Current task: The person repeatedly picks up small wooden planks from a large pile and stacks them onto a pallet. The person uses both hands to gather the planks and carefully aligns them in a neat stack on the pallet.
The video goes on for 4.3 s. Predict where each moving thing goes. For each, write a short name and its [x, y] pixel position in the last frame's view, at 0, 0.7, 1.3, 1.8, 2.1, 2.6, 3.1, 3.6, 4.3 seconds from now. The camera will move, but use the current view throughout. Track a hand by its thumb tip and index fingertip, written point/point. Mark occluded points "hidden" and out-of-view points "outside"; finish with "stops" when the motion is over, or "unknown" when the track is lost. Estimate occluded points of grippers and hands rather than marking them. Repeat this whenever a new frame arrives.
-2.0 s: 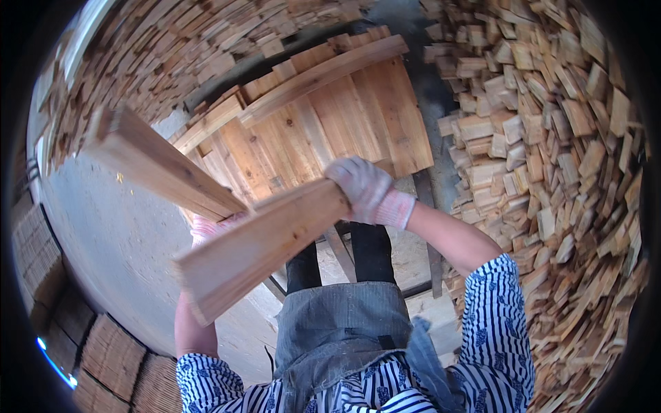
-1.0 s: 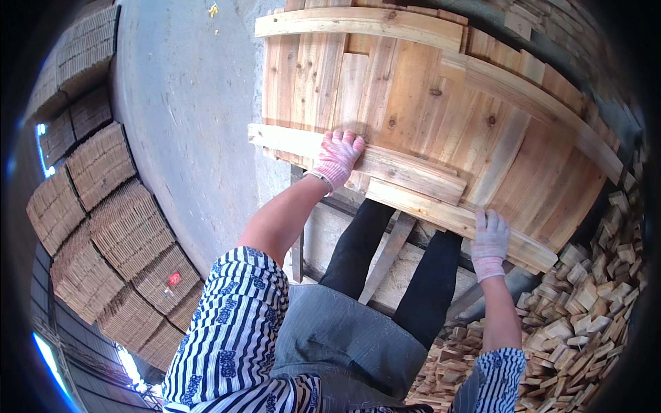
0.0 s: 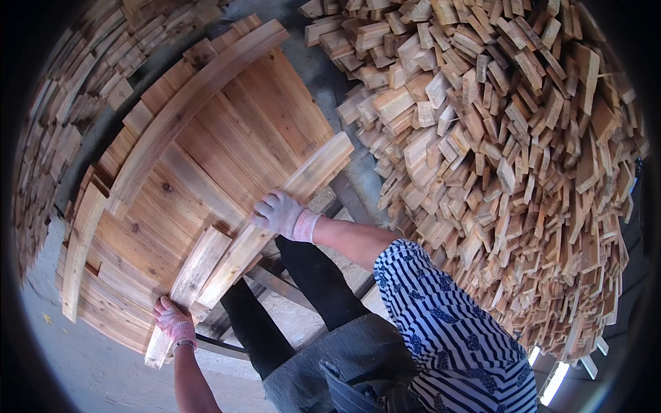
pale narrow wooden plank: [187, 289] [182, 267] hidden hidden hidden hidden hidden hidden hidden
long knotty wooden plank: [271, 215] [253, 202] [254, 168] stops
left hand: [180, 310]/[162, 297] [181, 292]/[152, 272] [317, 368]/[293, 329] unknown
right hand: [266, 223]/[253, 217] [273, 274]/[259, 239] [607, 258]/[612, 193] unknown

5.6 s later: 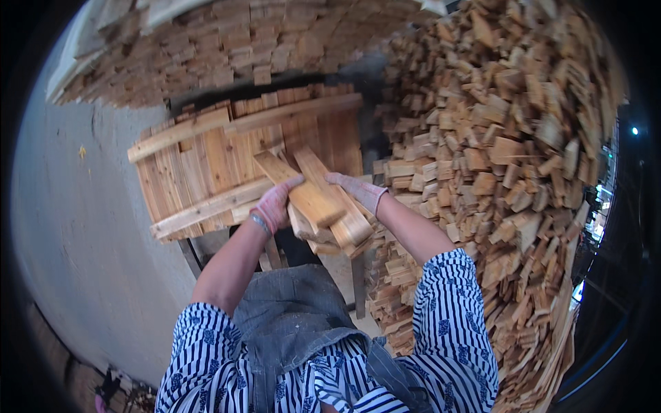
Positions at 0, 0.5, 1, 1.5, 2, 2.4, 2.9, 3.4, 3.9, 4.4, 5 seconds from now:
bundle of yellow and tan planks: [315, 198] [305, 219] [211, 186] [190, 182] [203, 174] [190, 181] [181, 183] [173, 189] [194, 178] [185, 181] [193, 181]
left hand: [305, 177]/[310, 181] [290, 196]/[290, 198] [200, 203]/[200, 197] [192, 198]/[172, 189] [201, 204]/[171, 195] [177, 217]/[161, 210] [171, 198]/[163, 196] [171, 203]/[169, 203] [190, 190]/[181, 188] [169, 198]/[163, 195] [172, 200]/[167, 198]
right hand: [330, 179]/[322, 192] [313, 193]/[306, 192] [229, 196]/[244, 162] [236, 181]/[248, 152] [256, 177]/[266, 150] [253, 183]/[270, 152] [192, 203]/[205, 187] [178, 201]/[199, 173] [212, 183]/[229, 157] [206, 173]/[220, 161] [219, 179]/[228, 157]

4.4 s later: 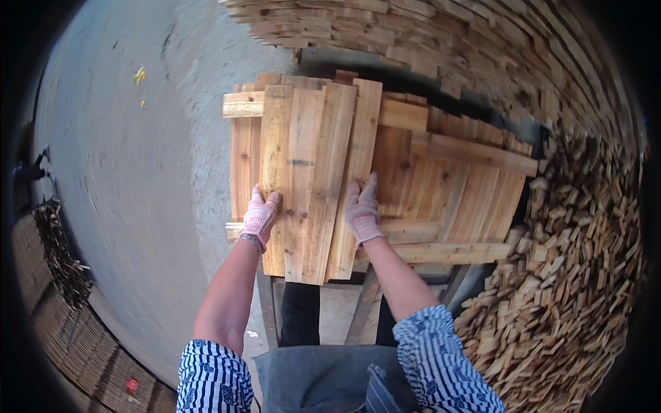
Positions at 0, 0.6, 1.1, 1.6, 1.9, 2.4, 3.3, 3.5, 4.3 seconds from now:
bundle of yellow and tan planks: [315, 181] [329, 185] [335, 182] [290, 173] [281, 172] [280, 173] [303, 177] [293, 166] [487, 217]
left hand: [277, 193]/[265, 183] [278, 196]/[265, 187] [282, 196]/[263, 187] [242, 184]/[236, 175] [237, 185]/[231, 176] [234, 185]/[229, 175] [250, 183]/[250, 182] [238, 180]/[216, 166] [524, 262]/[519, 221]
right hand: [354, 184]/[375, 174] [380, 205]/[404, 180] [371, 184]/[400, 179] [321, 179]/[361, 167] [316, 184]/[358, 167] [317, 193]/[360, 177] [334, 194]/[373, 181] [346, 223]/[380, 193] unknown

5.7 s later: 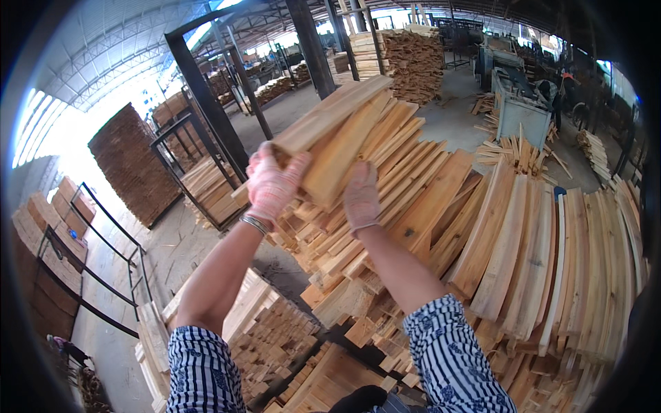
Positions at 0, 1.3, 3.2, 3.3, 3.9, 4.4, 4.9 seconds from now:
bundle of mixed wooden planks: [330, 139] [377, 256] outside outside outside outside outside
left hand: [308, 156]/[271, 146] [344, 242]/[326, 213] outside outside outside outside outside
right hand: [346, 175]/[363, 162] [404, 235]/[388, 227] outside outside outside [340, 406]/[337, 385] outside/[328, 411]

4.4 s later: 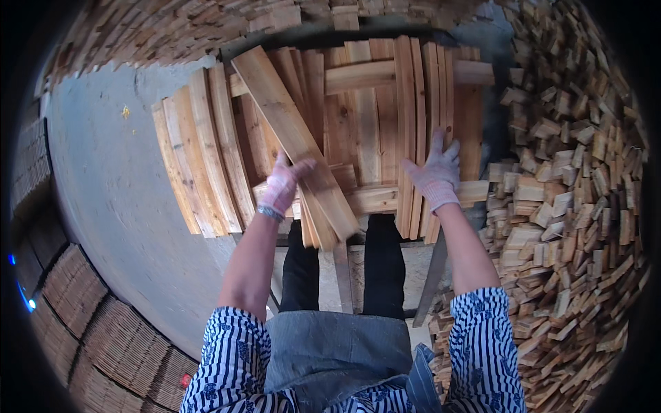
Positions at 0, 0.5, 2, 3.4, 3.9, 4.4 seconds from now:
bundle of mixed wooden planks: [325, 145] [284, 150] [264, 141] [373, 138] [255, 138] [269, 134]
left hand: [300, 168]/[287, 148] [303, 154]/[254, 146] [234, 176]/[203, 150] [232, 170]/[202, 146] [237, 171]/[208, 145] [237, 168]/[209, 142]
right hand: [404, 159]/[437, 125] [351, 192]/[383, 154] [268, 139]/[300, 118] [382, 154]/[431, 131] [266, 160]/[295, 127] [294, 143]/[322, 120]

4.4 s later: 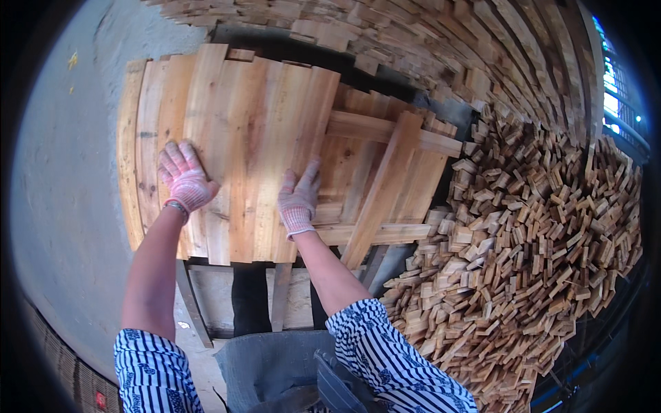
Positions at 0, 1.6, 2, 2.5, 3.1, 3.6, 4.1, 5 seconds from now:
bundle of mixed wooden planks: [279, 160] [293, 172] stops
small bundle of orange-toned planks: hidden [597, 276] [597, 276] [600, 272] [596, 278] [588, 316] [575, 302] [460, 345]
left hand: [209, 183]/[180, 142] [245, 238]/[243, 227] [402, 310]/[404, 302] [620, 242]/[615, 227] [612, 254]/[608, 237] [591, 328]/[598, 315] [586, 310]/[570, 302] [473, 349]/[459, 335]
right hand: [291, 172]/[322, 156] [356, 315]/[361, 303] [588, 302]/[582, 296] [598, 274]/[587, 281] [597, 279]/[587, 288] [575, 332]/[565, 316] [558, 315]/[551, 294] [474, 334]/[467, 311]

